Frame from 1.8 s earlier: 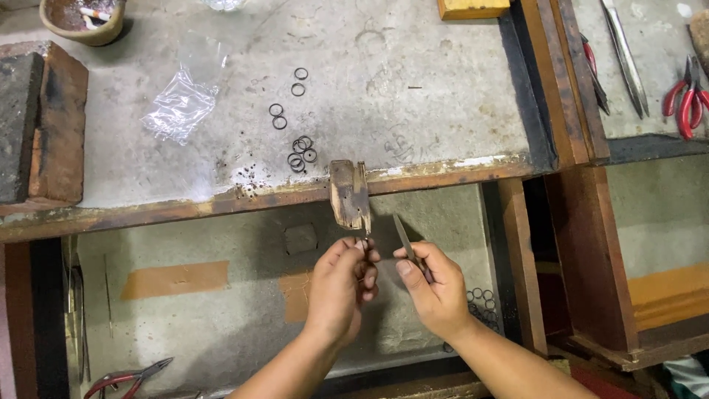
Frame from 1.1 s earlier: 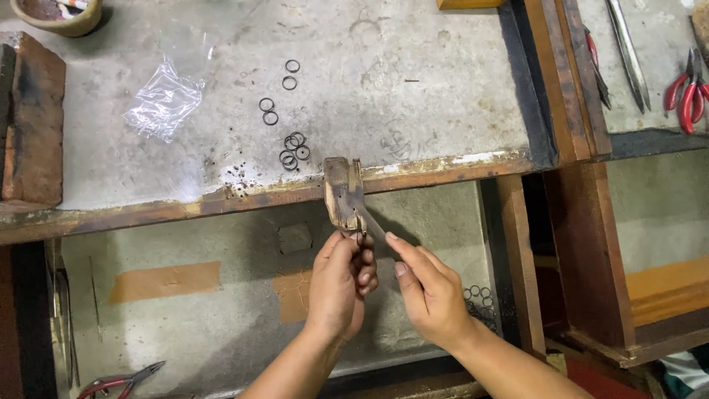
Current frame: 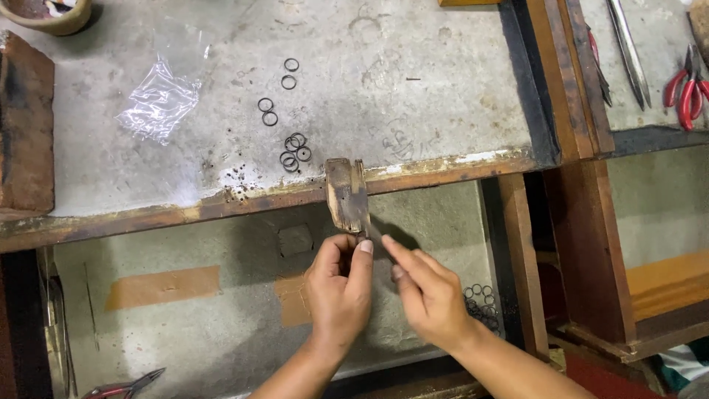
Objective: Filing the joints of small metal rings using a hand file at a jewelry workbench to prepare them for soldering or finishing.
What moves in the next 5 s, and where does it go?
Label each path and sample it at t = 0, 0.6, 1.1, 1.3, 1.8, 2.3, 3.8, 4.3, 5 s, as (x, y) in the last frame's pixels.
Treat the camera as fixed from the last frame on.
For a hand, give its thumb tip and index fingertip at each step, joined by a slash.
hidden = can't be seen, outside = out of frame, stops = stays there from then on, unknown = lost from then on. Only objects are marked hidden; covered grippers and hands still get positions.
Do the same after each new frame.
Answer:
metal hand file: (376, 235) (381, 239) (382, 245) (382, 244) (381, 243) (367, 228) (370, 221) (375, 231) (371, 233)
right hand: (397, 273)/(387, 244) (409, 276)/(398, 247) (414, 282)/(399, 255) (412, 283)/(399, 255) (414, 278)/(399, 252) (404, 263)/(387, 241) (404, 256)/(389, 235) (410, 266)/(389, 244) (405, 264)/(383, 245)

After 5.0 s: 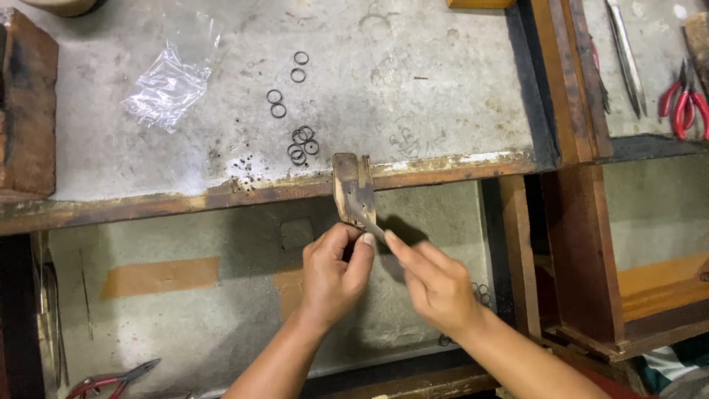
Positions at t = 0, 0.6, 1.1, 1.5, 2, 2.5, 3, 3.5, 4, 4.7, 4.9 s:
metal hand file: (373, 227) (358, 213) (357, 213) (370, 223) (362, 220) (395, 245) (373, 227) (363, 215) (355, 207) (387, 241) (352, 202)
right hand: (406, 259)/(386, 239) (395, 246)/(372, 225) (394, 244)/(371, 225) (405, 255)/(385, 236) (400, 249)/(383, 228) (418, 278)/(401, 243) (403, 262)/(385, 235) (392, 251)/(374, 223) (383, 242)/(364, 217) (413, 282)/(403, 253) (380, 246)/(367, 214)

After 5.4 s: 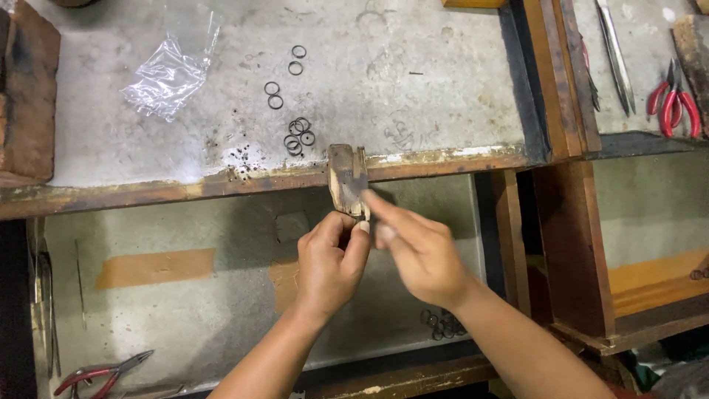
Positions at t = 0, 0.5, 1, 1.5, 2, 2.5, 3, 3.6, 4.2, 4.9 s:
metal hand file: (354, 188) (389, 234) (379, 229) (397, 212) (417, 225) (432, 249) (419, 234) (374, 206) (359, 201) (358, 198)
small dark metal ring: (363, 219) (363, 220) (364, 220) (373, 237) (398, 257) (407, 254) (386, 250) (362, 220) stops
left hand: (360, 226)/(360, 236) (362, 226)/(355, 246) (362, 226)/(355, 245) (369, 239)/(366, 258) (396, 260)/(395, 274) (397, 256)/(404, 251) (380, 244)/(384, 247) (362, 224)/(363, 240) stops
right hand: (387, 227)/(366, 196) (421, 276)/(408, 243) (406, 268)/(396, 238) (411, 246)/(405, 207) (407, 253)/(396, 252) (419, 261)/(415, 250) (407, 254)/(399, 236) (392, 231)/(377, 224) (383, 226)/(370, 226) (384, 221)/(370, 224)

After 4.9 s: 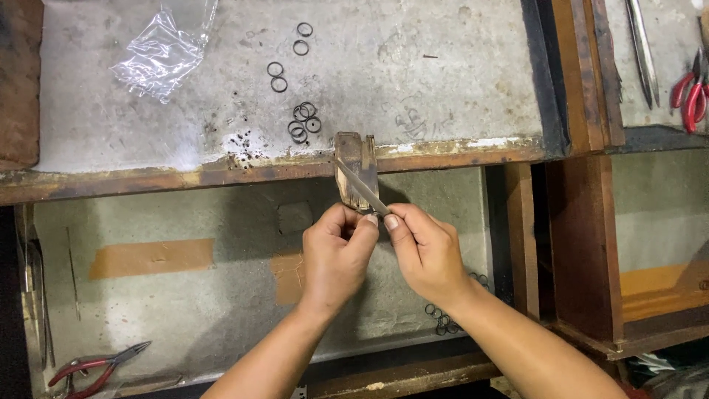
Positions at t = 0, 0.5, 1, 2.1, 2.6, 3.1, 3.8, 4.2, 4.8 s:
metal hand file: (366, 192) (399, 229) (367, 202) (398, 211) (404, 226) (374, 212) (395, 221) (360, 201) (382, 215)
right hand: (392, 217)/(377, 219) (421, 251)/(407, 244) (393, 221)/(380, 217) (418, 231)/(405, 222) (429, 245)/(416, 240) (402, 227)/(389, 223) (416, 237)/(407, 232) (392, 211)/(377, 209) (407, 225)/(394, 219)

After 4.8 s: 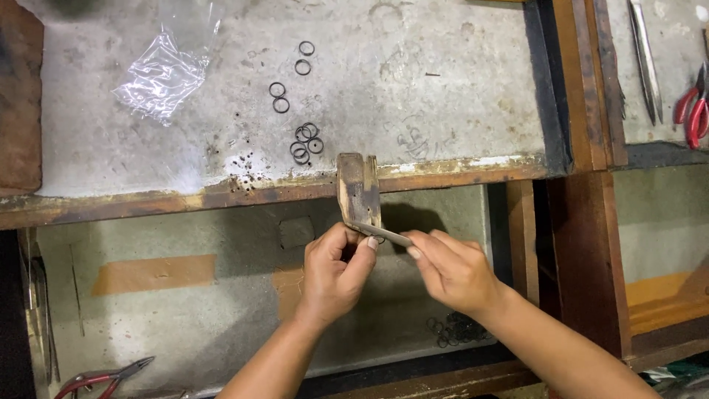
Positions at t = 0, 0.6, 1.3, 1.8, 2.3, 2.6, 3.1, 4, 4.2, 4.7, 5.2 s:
metal hand file: (384, 234) (371, 228) (391, 235) (370, 229) (416, 250) (430, 270) (436, 269) (395, 236) (397, 242) (402, 251) (405, 254)
small dark metal ring: (377, 239) (376, 239) (377, 238) (377, 240) (397, 270) (403, 284) (405, 288) (376, 238) (378, 237) stops
left hand: (369, 239)/(363, 254) (371, 239)/(365, 254) (370, 239)/(363, 254) (370, 238)/(364, 255) (391, 270)/(395, 260) (398, 282)/(404, 270) (399, 291)/(399, 294) (376, 244)/(381, 257) stops
right hand: (409, 244)/(396, 238) (402, 242)/(389, 236) (414, 247)/(404, 240) (401, 240)/(387, 235) (407, 283)/(407, 270) (411, 293)/(411, 285) (414, 295)/(414, 292) (420, 282)/(412, 249) (423, 286)/(420, 254) (434, 290)/(427, 271) (442, 290)/(430, 274)

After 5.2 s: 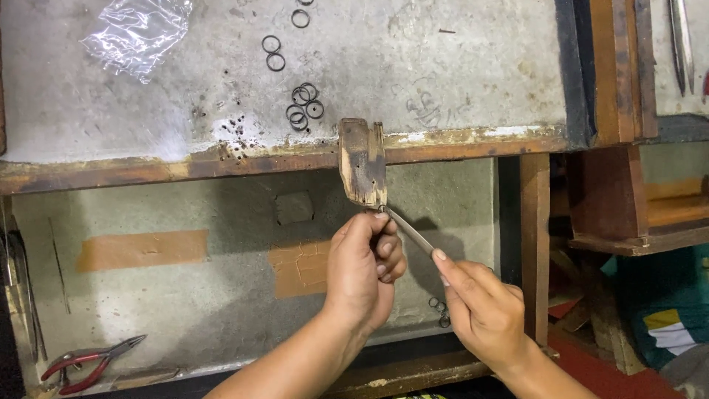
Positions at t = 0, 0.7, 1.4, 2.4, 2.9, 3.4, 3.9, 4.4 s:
metal hand file: (412, 233) (401, 213) (419, 226) (397, 202) (407, 221) (387, 200) (390, 207) (398, 215)
right hand: (450, 271)/(440, 254) (445, 250)/(424, 232) (439, 271)/(441, 241) (434, 252)/(422, 216) (439, 268)/(438, 245) (436, 242)/(415, 224) (435, 246)/(418, 230) (435, 257)/(426, 237)

